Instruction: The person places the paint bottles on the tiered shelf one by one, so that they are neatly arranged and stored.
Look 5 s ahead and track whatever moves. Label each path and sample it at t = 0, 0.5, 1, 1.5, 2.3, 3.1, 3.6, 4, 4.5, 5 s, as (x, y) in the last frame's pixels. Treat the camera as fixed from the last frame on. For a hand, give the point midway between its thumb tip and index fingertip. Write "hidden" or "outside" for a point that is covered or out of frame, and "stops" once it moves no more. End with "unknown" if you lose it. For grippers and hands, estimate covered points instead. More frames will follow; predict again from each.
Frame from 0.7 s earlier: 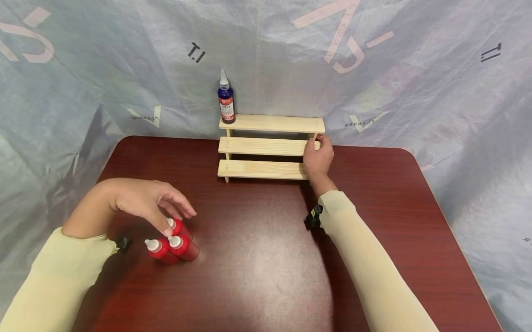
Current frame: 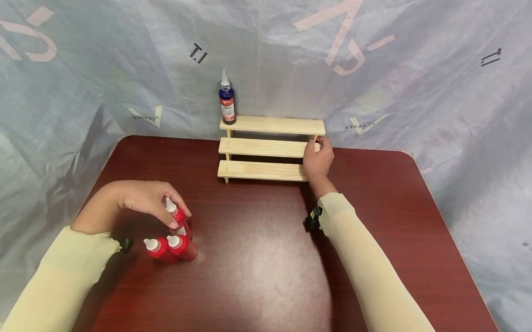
red paint bottle: (178, 219) (184, 209) (193, 192) (193, 174) (204, 163) (215, 159) (218, 158) (221, 151) (229, 140) (235, 137)
left hand: (185, 223) (188, 202) (195, 181) (195, 161) (208, 149) (216, 148) (219, 151) (222, 147) (230, 133) (238, 130)

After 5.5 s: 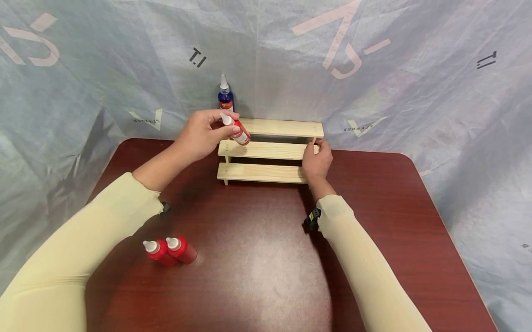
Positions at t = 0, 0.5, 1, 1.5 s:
red paint bottle: (238, 132) (242, 128) (245, 123) (247, 120)
left hand: (242, 125) (246, 119) (250, 118) (255, 114)

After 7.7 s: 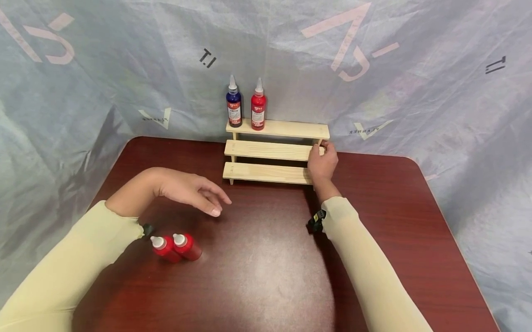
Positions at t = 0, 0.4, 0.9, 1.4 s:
left hand: (227, 209) (219, 220) (203, 235) (192, 243)

